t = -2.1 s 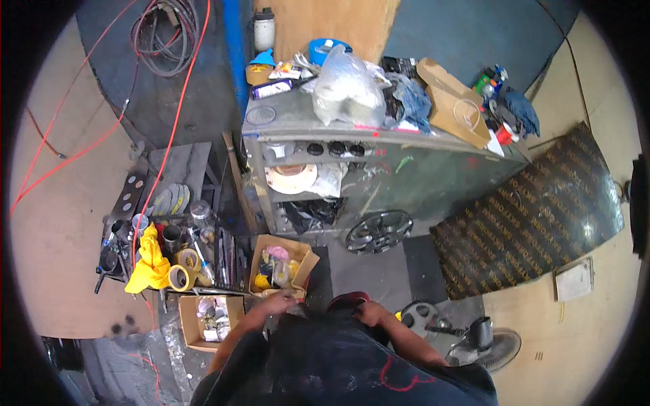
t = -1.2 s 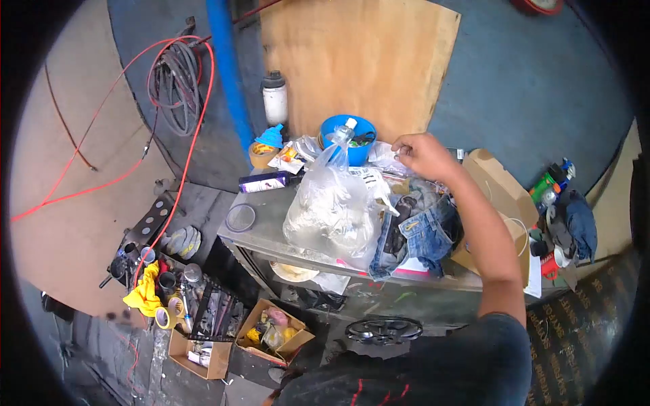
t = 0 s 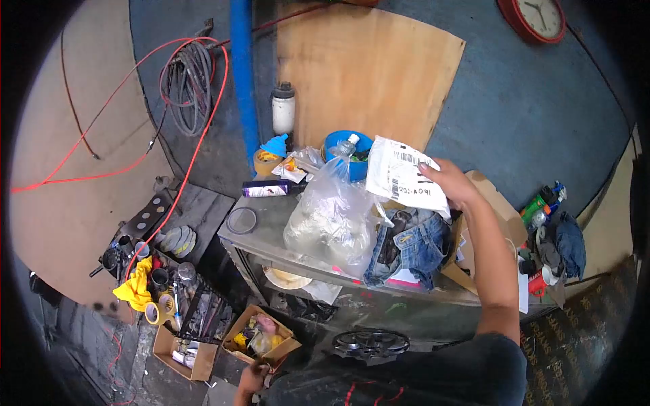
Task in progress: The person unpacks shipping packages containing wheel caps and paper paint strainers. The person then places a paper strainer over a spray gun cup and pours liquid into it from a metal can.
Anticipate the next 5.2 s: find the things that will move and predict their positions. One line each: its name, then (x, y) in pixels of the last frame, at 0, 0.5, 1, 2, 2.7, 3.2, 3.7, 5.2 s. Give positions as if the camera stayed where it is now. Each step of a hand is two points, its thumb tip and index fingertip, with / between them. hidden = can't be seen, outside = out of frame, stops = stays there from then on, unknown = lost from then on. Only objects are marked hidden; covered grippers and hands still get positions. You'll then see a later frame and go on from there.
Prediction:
white plastic shipping mailer: (404, 176) (382, 250) (283, 295) (261, 328) (265, 336) (267, 326) (257, 327) (271, 336)
left hand: (269, 369)/(265, 361) (308, 357)/(309, 340) (290, 341)/(275, 313) (254, 336)/(250, 326) (259, 340)/(256, 330) (259, 337)/(250, 327) (250, 343)/(250, 330) (254, 353)/(248, 334)
right hand: (417, 167)/(413, 170) (361, 266)/(355, 284) (306, 298)/(302, 291) (285, 329)/(283, 326) (283, 338)/(284, 333) (290, 335)/(288, 329) (291, 346)/(284, 336) (287, 348)/(285, 345)

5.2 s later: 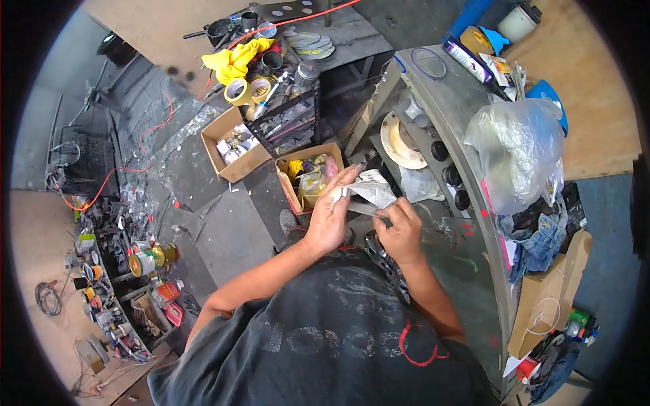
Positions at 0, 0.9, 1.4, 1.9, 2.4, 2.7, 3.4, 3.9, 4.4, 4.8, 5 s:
white plastic shipping mailer: (368, 191) (370, 191) (367, 213) (374, 219) (375, 236) (364, 213) (330, 203) (332, 205) (332, 207) stops
left hand: (346, 196)/(356, 170) (348, 190)/(359, 168) (303, 177)/(314, 166) (338, 205)/(340, 200) (359, 214)/(357, 211) (334, 193)/(337, 177) (312, 188)/(323, 184) (316, 189)/(330, 189) (316, 192)/(330, 192) stops
right hand: (377, 217)/(382, 213) (379, 212)/(384, 208) (387, 215)/(394, 211) (392, 220)/(386, 206) (387, 221)/(372, 206) (383, 215)/(375, 196) (399, 208)/(380, 199) (398, 206)/(376, 201) (392, 207)/(375, 206) stops

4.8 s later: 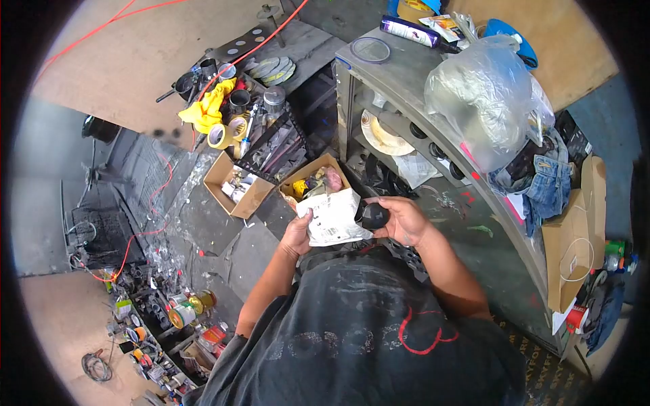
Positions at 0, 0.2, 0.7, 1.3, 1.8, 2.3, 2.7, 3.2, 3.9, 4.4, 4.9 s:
white plastic shipping mailer: (331, 217) (332, 219) (332, 219) (339, 222) (311, 235) (318, 234) (319, 236) (319, 237) (320, 237) stops
round black wheel cap: (374, 215) (375, 216) (376, 216) (383, 219) (370, 217) (366, 220) (363, 221) (363, 221) (366, 225) (382, 247) (377, 226)
left hand: (310, 209)/(323, 204) (310, 210)/(323, 205) (310, 211)/(323, 206) (313, 215)/(325, 210) (302, 218)/(319, 214) (310, 217)/(323, 214) stops
right hand: (381, 200)/(363, 205) (382, 200)/(365, 205) (383, 200)/(366, 205) (375, 212)/(368, 208) (372, 217)/(378, 211) (369, 217)/(375, 213) (372, 217)/(373, 215) (375, 217)/(374, 214) (379, 219)/(378, 214) (380, 256)/(377, 250) (378, 216)/(375, 224)

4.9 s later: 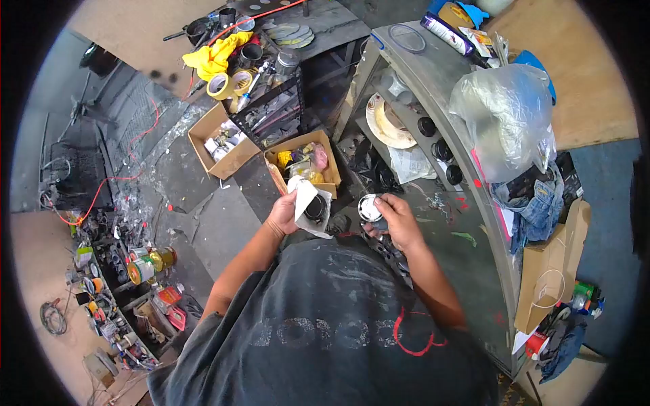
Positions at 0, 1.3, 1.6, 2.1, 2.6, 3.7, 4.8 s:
white plastic shipping mailer: (310, 207) (311, 207) (311, 208) (310, 207) (279, 203) (226, 179) (240, 177)
round black wheel cap: (372, 209) (372, 203) (374, 200) (378, 198) (332, 183) (236, 182) (292, 160)
round black wheel cap: (316, 208) (317, 209) (317, 210) (316, 209) (284, 204) hidden hidden
left hand: (295, 188)/(313, 189) (296, 191)/(310, 191) (298, 191)/(312, 192) (296, 189)/(309, 190) (260, 185)/(281, 184) (208, 170)/(222, 168) (224, 182)/(237, 167)
right hand: (375, 199)/(370, 207) (379, 195)/(373, 203) (381, 196)/(374, 200) (373, 199)/(371, 194) (327, 191)/(330, 165) (231, 172)/(229, 168) (295, 180)/(291, 141)

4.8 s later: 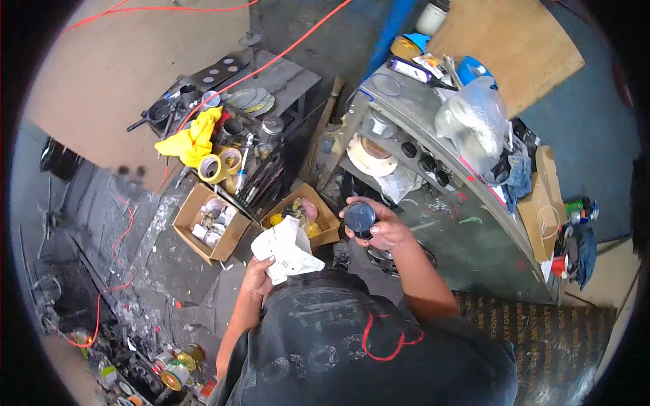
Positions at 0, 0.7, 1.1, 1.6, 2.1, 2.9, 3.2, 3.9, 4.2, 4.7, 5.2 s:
white plastic shipping mailer: (285, 251) (277, 255) (279, 250) (279, 243) (280, 242) (277, 242) (278, 243) (265, 250) (264, 252) (263, 261) (275, 251)
round black wheel cap: (360, 217) (339, 218) (339, 216) (341, 214) (327, 221) (311, 225) (310, 224) (334, 264) (335, 260) (334, 260) (320, 253)
left hand: (273, 261)/(276, 242) (265, 266)/(267, 247) (266, 261)/(269, 244) (267, 254)/(270, 236) (268, 253)/(272, 235) (266, 252)/(269, 235) (266, 252)/(269, 236) (258, 254)/(261, 239) (253, 246)/(263, 237) (249, 248)/(260, 239) (262, 251)/(262, 235)
right hand: (374, 231)/(347, 202) (348, 234)/(331, 200) (348, 232)/(333, 198) (350, 225)/(333, 198) (322, 235)/(320, 205) (313, 241)/(311, 212) (313, 240)/(312, 211) (342, 289)/(315, 268) (339, 283)/(324, 267) (334, 272)/(322, 262) (314, 269)/(307, 258)

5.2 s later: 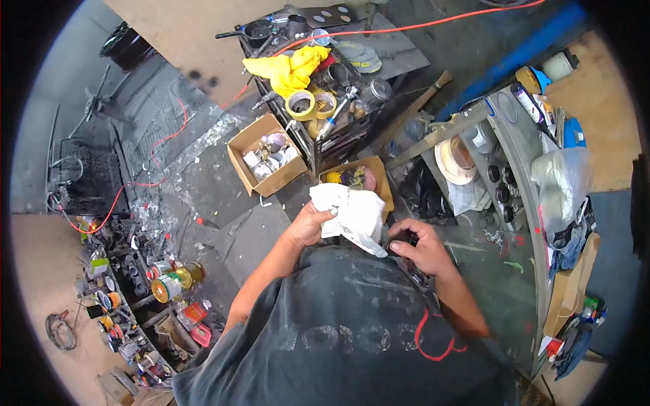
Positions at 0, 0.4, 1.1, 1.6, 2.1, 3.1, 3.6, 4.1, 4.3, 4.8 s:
white plastic shipping mailer: (350, 216) (376, 219) (375, 225) (346, 205) (360, 206) (370, 216) (369, 212) stops
round black wheel cap: (403, 241) hidden hidden hidden hidden (416, 225) (417, 220) (418, 216) (422, 213) (418, 217)
round black wheel cap: hidden hidden hidden (416, 210) (417, 206) (400, 208) (373, 209) (364, 207) stops
left hand: (337, 212)/(342, 195) (357, 223)/(363, 209) (363, 230)/(366, 211) (329, 204)/(322, 181) (339, 208)/(331, 177) (356, 217)/(360, 203) (360, 215)/(365, 199) (356, 214)/(357, 198) stops
right hand: (391, 254)/(388, 240) (394, 235)/(391, 215) (384, 239)/(380, 226) (422, 213)/(424, 207) (427, 209)/(429, 204) (409, 210)/(409, 208) (384, 229)/(381, 217) (419, 203)/(416, 200) (439, 194)/(424, 195) (430, 198)/(418, 201)

